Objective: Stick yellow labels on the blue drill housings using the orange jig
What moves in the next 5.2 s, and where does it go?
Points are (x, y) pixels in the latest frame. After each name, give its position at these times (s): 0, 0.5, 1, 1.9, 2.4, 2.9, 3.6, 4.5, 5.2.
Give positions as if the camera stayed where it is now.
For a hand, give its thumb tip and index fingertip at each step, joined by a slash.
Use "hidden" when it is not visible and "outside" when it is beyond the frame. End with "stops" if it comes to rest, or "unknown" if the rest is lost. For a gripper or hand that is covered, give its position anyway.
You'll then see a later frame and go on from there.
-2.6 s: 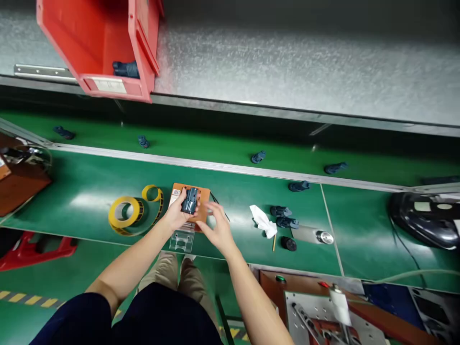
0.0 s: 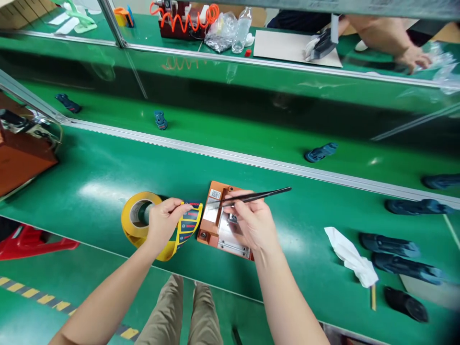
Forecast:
black tweezers: (250, 196) (236, 188) (286, 195) (281, 198) (282, 198) (329, 210) (288, 223) stops
clear hinged jig cover: (234, 233) (234, 233) (234, 233) (234, 233) (234, 233) (239, 225) (228, 272) stops
left hand: (189, 205)/(184, 210) (190, 204)/(191, 205) (210, 197)/(201, 182) (234, 259)/(245, 244) (237, 252)/(244, 226) (243, 243)/(243, 203) (217, 278)/(228, 265) (214, 276)/(230, 266) unknown
right hand: (236, 201)/(234, 196) (220, 194)/(223, 192) (267, 201)/(265, 201) (265, 203)/(262, 202) (264, 203)/(262, 202) (305, 212)/(301, 209) (254, 233)/(241, 222) (232, 222)/(246, 211) unknown

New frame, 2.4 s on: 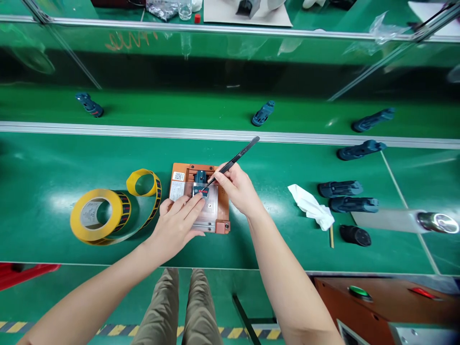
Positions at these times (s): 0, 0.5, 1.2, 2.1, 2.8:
black tweezers: (231, 163) (277, 165) (248, 188) stops
clear hinged jig cover: (203, 204) (201, 201) (198, 251) (194, 252) (194, 252)
left hand: (202, 228)/(205, 201) (206, 218)/(198, 177) (189, 259)/(196, 244) (185, 257)/(196, 244) unknown
right hand: (215, 173)/(216, 172) (257, 172)/(256, 171) (214, 206)/(202, 198) (191, 200)/(205, 186) unknown

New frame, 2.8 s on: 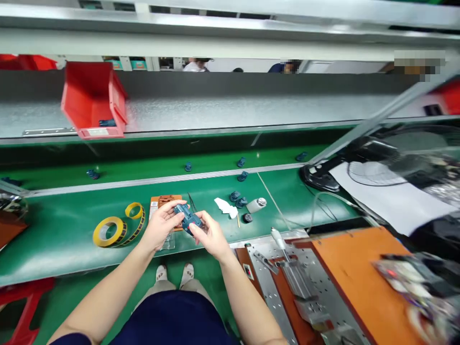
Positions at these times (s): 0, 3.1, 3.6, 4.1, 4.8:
blue drill housing: (188, 218) hidden outside outside outside

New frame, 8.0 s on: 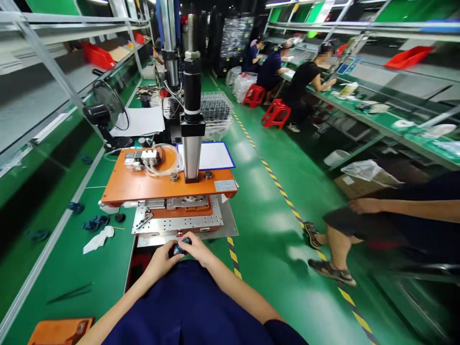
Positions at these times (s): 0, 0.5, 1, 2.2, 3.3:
blue drill housing: (181, 246) (183, 248) (181, 250) (184, 247) (182, 210)
left hand: (182, 254)/(181, 244) (183, 256)/(182, 246) (182, 258)/(181, 247) (184, 253)/(181, 243) (182, 216)/(181, 206)
right hand: (179, 242)/(180, 242) (179, 244)/(181, 244) (178, 246)/(179, 246) (185, 238)/(185, 232) (204, 206)/(204, 199)

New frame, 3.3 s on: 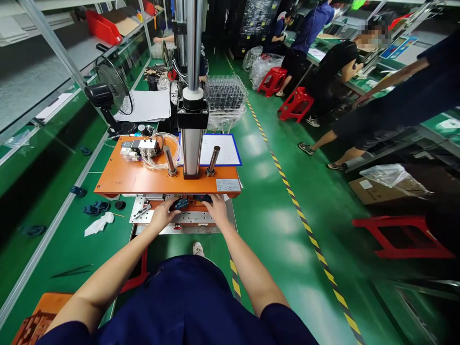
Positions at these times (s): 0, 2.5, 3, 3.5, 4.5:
blue drill housing: hidden outside outside outside (29, 344)
blue drill housing: (205, 199) outside outside stops
left hand: (179, 211)/(179, 200) outside outside outside outside

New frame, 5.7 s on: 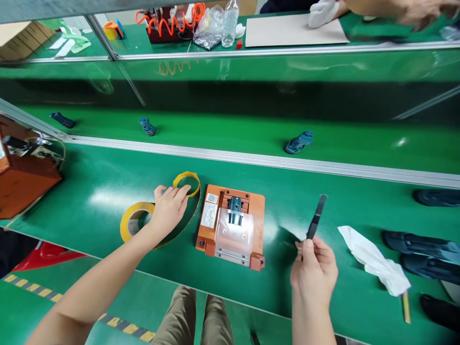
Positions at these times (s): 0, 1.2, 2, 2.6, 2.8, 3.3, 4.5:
black tweezers: (314, 222) (243, 187) (274, 190) (273, 194) (273, 194) (273, 194) (289, 219)
clear hinged jig cover: (234, 233) (234, 233) (234, 233) (234, 233) (234, 233) (234, 233) (228, 285)
left hand: (187, 196)/(193, 188) (196, 212)/(193, 213) (199, 185)/(186, 180) (232, 269)/(240, 254) (231, 266)/(239, 252) (230, 260)/(239, 240) (217, 305)/(232, 310)
right hand: (308, 240)/(312, 238) (223, 195)/(226, 190) (252, 205)/(253, 203) (255, 205)/(255, 203) (254, 206)/(255, 204) (254, 206)/(255, 205) (289, 232)/(296, 222)

